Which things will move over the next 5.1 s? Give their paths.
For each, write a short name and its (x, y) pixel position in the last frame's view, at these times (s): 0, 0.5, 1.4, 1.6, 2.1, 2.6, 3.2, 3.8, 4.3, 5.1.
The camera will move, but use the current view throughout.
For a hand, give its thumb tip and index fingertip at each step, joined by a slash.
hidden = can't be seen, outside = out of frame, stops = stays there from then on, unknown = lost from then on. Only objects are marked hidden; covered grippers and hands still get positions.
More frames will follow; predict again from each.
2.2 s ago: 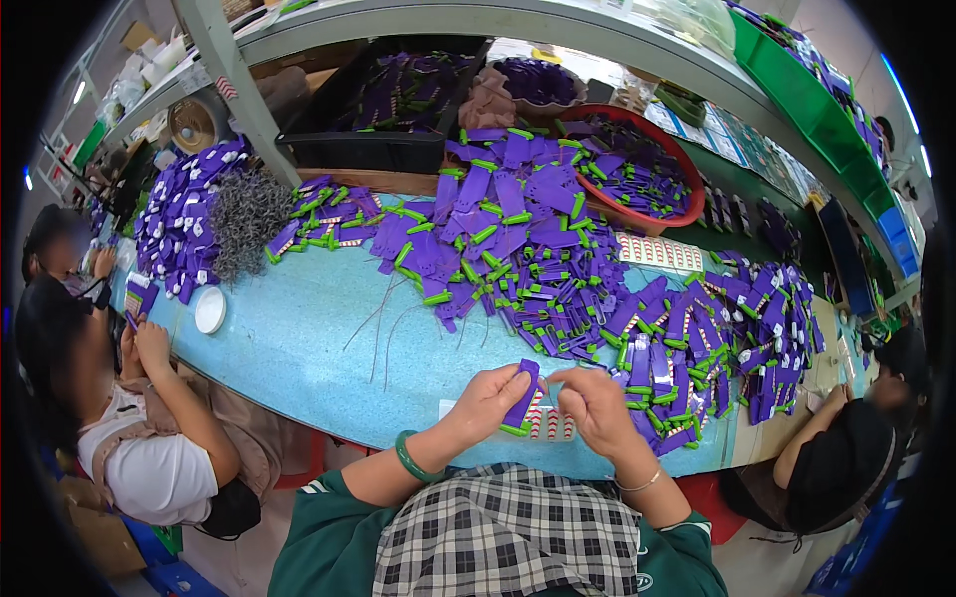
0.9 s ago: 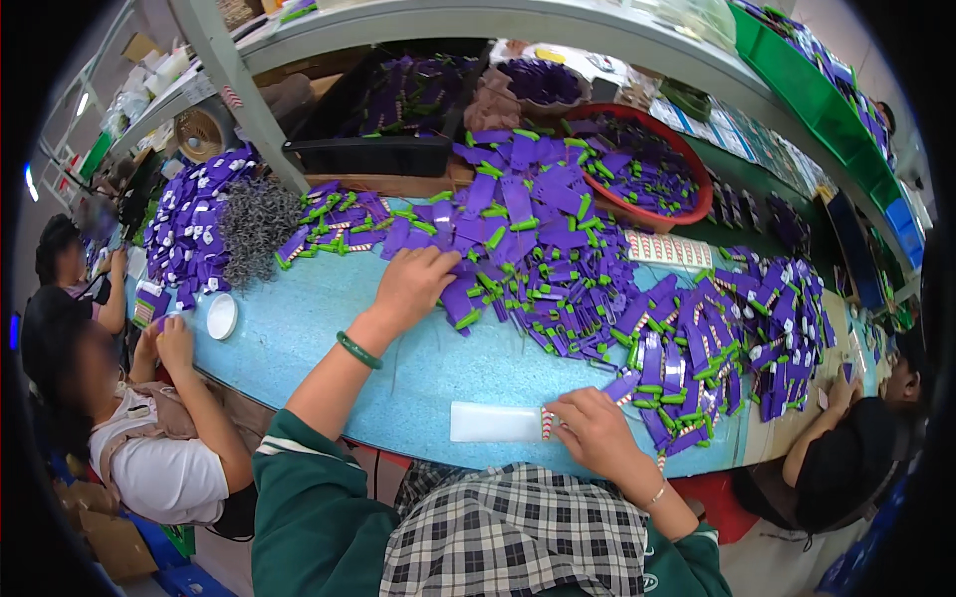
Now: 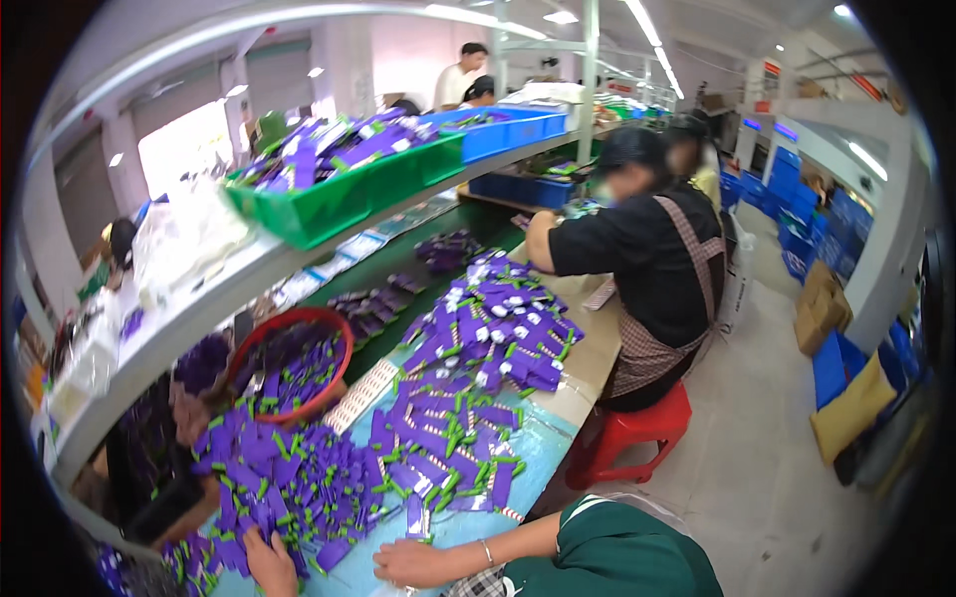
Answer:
purple toy knife with green guard: (263, 528) (285, 548) (338, 585) (364, 584) (363, 567) (364, 570) (372, 574) (390, 579) (386, 586) (391, 539)
red and white striped sticker: hidden hidden hidden (374, 567) (378, 558) (379, 560) (383, 565) (402, 581) (401, 555) (399, 514)
left hand: (272, 539)/(256, 530) (245, 570)/(254, 561) (355, 576)/(354, 576) (380, 579)/(381, 578) (370, 573)/(363, 552) (380, 580)/(368, 555) (381, 577)/(380, 562) (389, 579)/(398, 582) (383, 593)/(382, 596) (386, 556)/(377, 553)
right hand: (396, 578)/(390, 572) (393, 588)/(395, 581) (364, 568)/(351, 550) (380, 576)/(375, 567) (383, 567)/(386, 561) (384, 571)/(386, 564) (383, 571)/(377, 555) (371, 560)/(363, 565) (372, 570)/(379, 570) (405, 548)/(392, 541)

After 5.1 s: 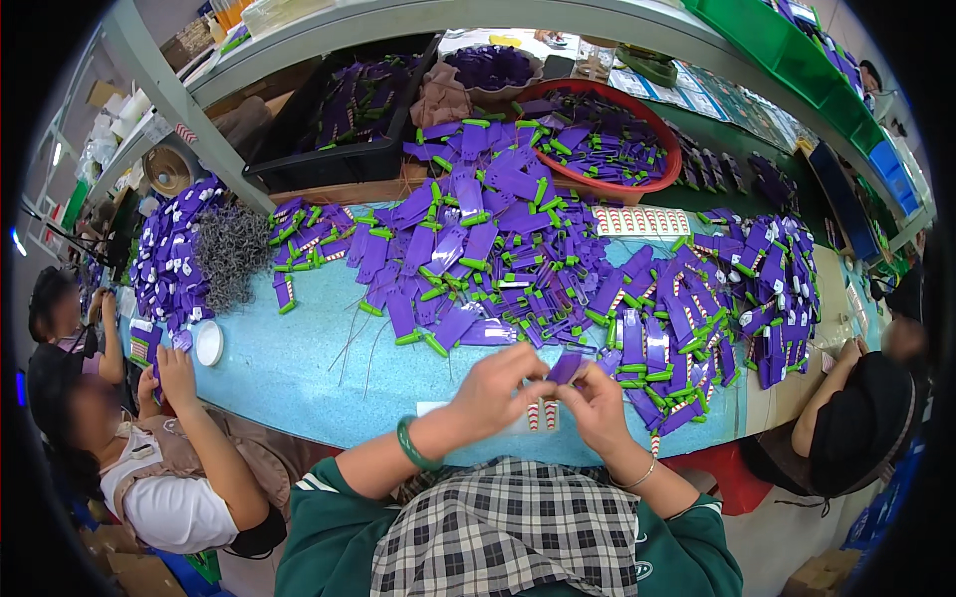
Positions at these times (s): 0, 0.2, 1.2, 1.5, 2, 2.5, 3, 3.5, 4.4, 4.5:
purple toy knife with green guard: (562, 372) (579, 345) (574, 355) (552, 357) (512, 399) (467, 390) (476, 370) (528, 391) (480, 367) (476, 365)
red and white striped sticker: (590, 356) (596, 349) (587, 350) (568, 357) (523, 397) (484, 390) (492, 375) (493, 373) (495, 369) (490, 366)
small green-tipped purple part: hidden (525, 287) (509, 294) (516, 345) (546, 406) hidden hidden hidden hidden hidden
left hand: (541, 383)/(538, 375) (525, 316)/(520, 308) (507, 309)/(505, 294) (512, 359)/(513, 333) (529, 412)/(531, 400) (491, 402)/(491, 396) (489, 367)/(497, 363) (530, 404)/(527, 393) (486, 349)/(505, 354) (478, 346)/(497, 350)
right hand: (560, 390)/(558, 373) (577, 369)/(573, 354) (577, 374)/(578, 341) (565, 376)/(563, 347) (533, 423)/(533, 390) (583, 335)/(586, 328) (590, 308)/(591, 301) (537, 393)/(548, 389) (600, 356)/(589, 325) (638, 336)/(619, 306)

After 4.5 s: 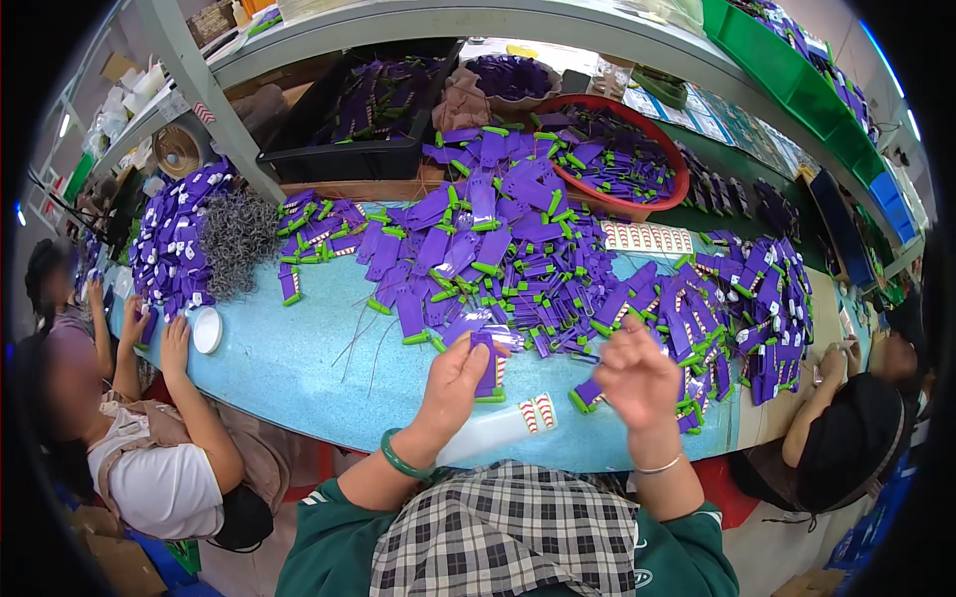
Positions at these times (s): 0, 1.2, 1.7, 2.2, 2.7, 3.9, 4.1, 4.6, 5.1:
purple toy knife with green guard: hidden (461, 360) (476, 379) (460, 379) (503, 379) (510, 391) (517, 399) (511, 388) hidden
white sticker backing sheet: (496, 427) (484, 417) (480, 416) stops
red and white striped sticker: (529, 415) hidden hidden hidden (525, 388) (528, 400) (535, 404) hidden hidden
left hand: (490, 348)/(508, 354) (465, 374)/(471, 369) (483, 401)/(489, 399) (485, 384)/(486, 397) (504, 390)/(516, 368) (523, 412)/(530, 390) (525, 420)/(534, 400) (503, 410)/(493, 425) (485, 396)/(490, 403)
right hand: (646, 347)/(629, 318) (505, 413)/(511, 405) (501, 403)/(508, 399) (515, 380)/(520, 350) (524, 397)/(530, 394) (528, 401)/(543, 404) (526, 407)/(540, 399) (489, 398)/(482, 388) (494, 378)/(480, 371)

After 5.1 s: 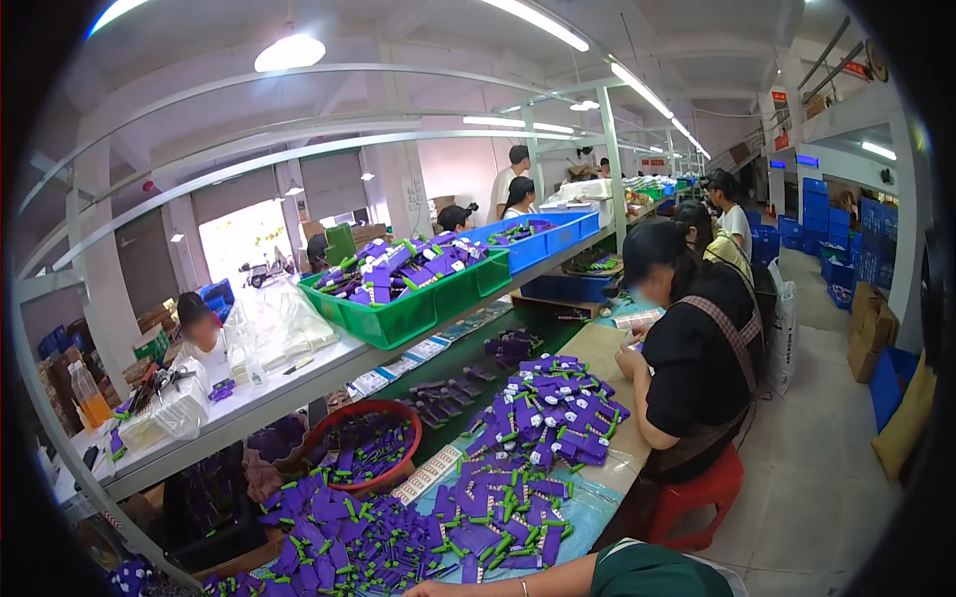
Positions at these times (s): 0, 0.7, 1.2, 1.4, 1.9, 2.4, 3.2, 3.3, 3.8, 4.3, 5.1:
purple toy knife with green guard: hidden hidden outside outside outside (457, 554) outside outside outside outside outside
red and white striped sticker: hidden hidden outside outside outside outside (443, 593) (440, 594) outside outside outside
small green-tipped purple part: hidden hidden hidden hidden hidden (377, 583) outside outside outside hidden hidden
left hand: outside outside outside outside outside outside/(381, 594) outside outside outside outside outside
right hand: outside outside outside outside outside (460, 561)/(450, 551) outside/(429, 593) outside/(427, 592) outside outside (426, 538)/(425, 533)

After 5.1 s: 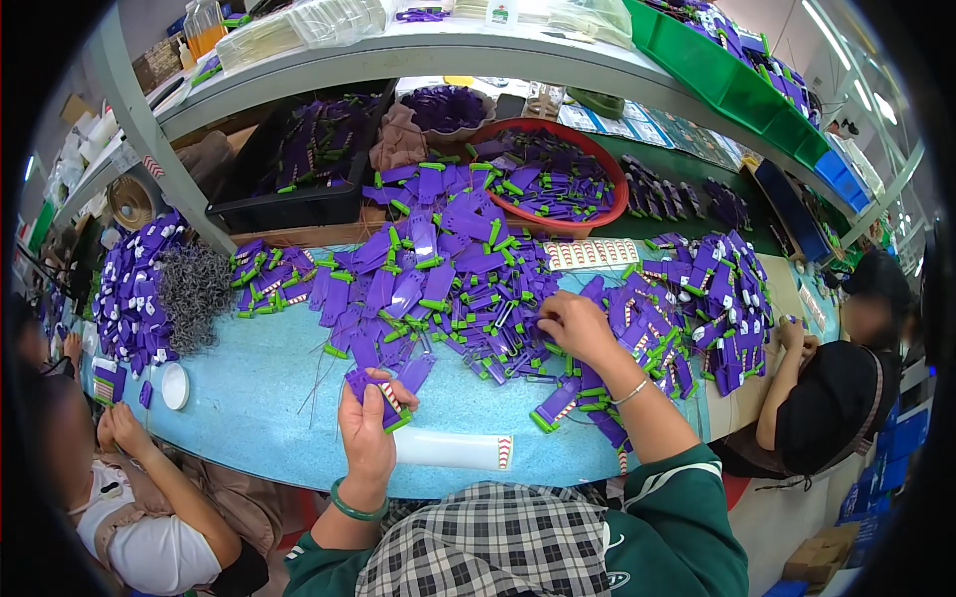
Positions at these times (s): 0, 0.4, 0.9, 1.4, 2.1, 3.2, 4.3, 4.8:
purple toy knife with green guard: (378, 398) (481, 411) (492, 437) (638, 326) hidden hidden hidden hidden
purple toy knife with green guard: (415, 373) (415, 373) (415, 373) (412, 368) (465, 418) (462, 422) (465, 414) (466, 409)
red and white striped sticker: (503, 452) (503, 452) (503, 452) (503, 452) hidden hidden (492, 417) (488, 415)
left hand: (371, 385)/(385, 376) (488, 418)/(491, 413) (506, 440)/(502, 443) (429, 384)/(414, 368) (464, 431)/(470, 422) (475, 441)/(473, 442) (466, 422)/(475, 394) (472, 422)/(481, 390)
right hand: (543, 323)/(546, 316) (510, 413)/(516, 412) (500, 430)/(513, 424) (619, 340)/(627, 331) (480, 437)/(484, 430) (479, 417)/(482, 408) (491, 427)/(495, 422) (486, 428)/(496, 423)

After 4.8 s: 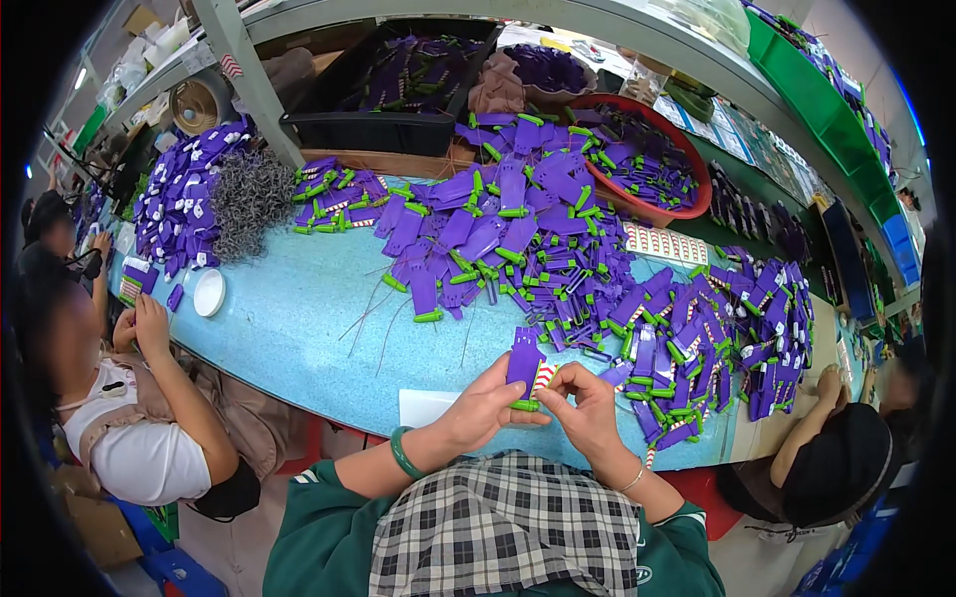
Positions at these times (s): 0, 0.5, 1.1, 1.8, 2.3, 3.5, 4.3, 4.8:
purple toy knife with green guard: (524, 369) (525, 369) (530, 380) (548, 406) (533, 401) (554, 362) (537, 351) (548, 380)
red and white striped sticker: (544, 379) (547, 378) (549, 392) (524, 419) (543, 403) hidden (545, 343) hidden
left hand: (524, 384)/(539, 353) (523, 394)/(540, 357) (542, 403)/(550, 383) (547, 395)/(544, 432) (519, 402)/(524, 406) (495, 316)/(511, 303) (520, 388)/(528, 372) (510, 373)/(513, 362)
right hand: (535, 393)/(546, 390) (537, 394)/(548, 394) (545, 394)/(559, 400) (534, 399)/(527, 397) (545, 384)/(539, 382) (558, 379)/(556, 362) (534, 364)/(526, 349) (556, 394)/(561, 367)

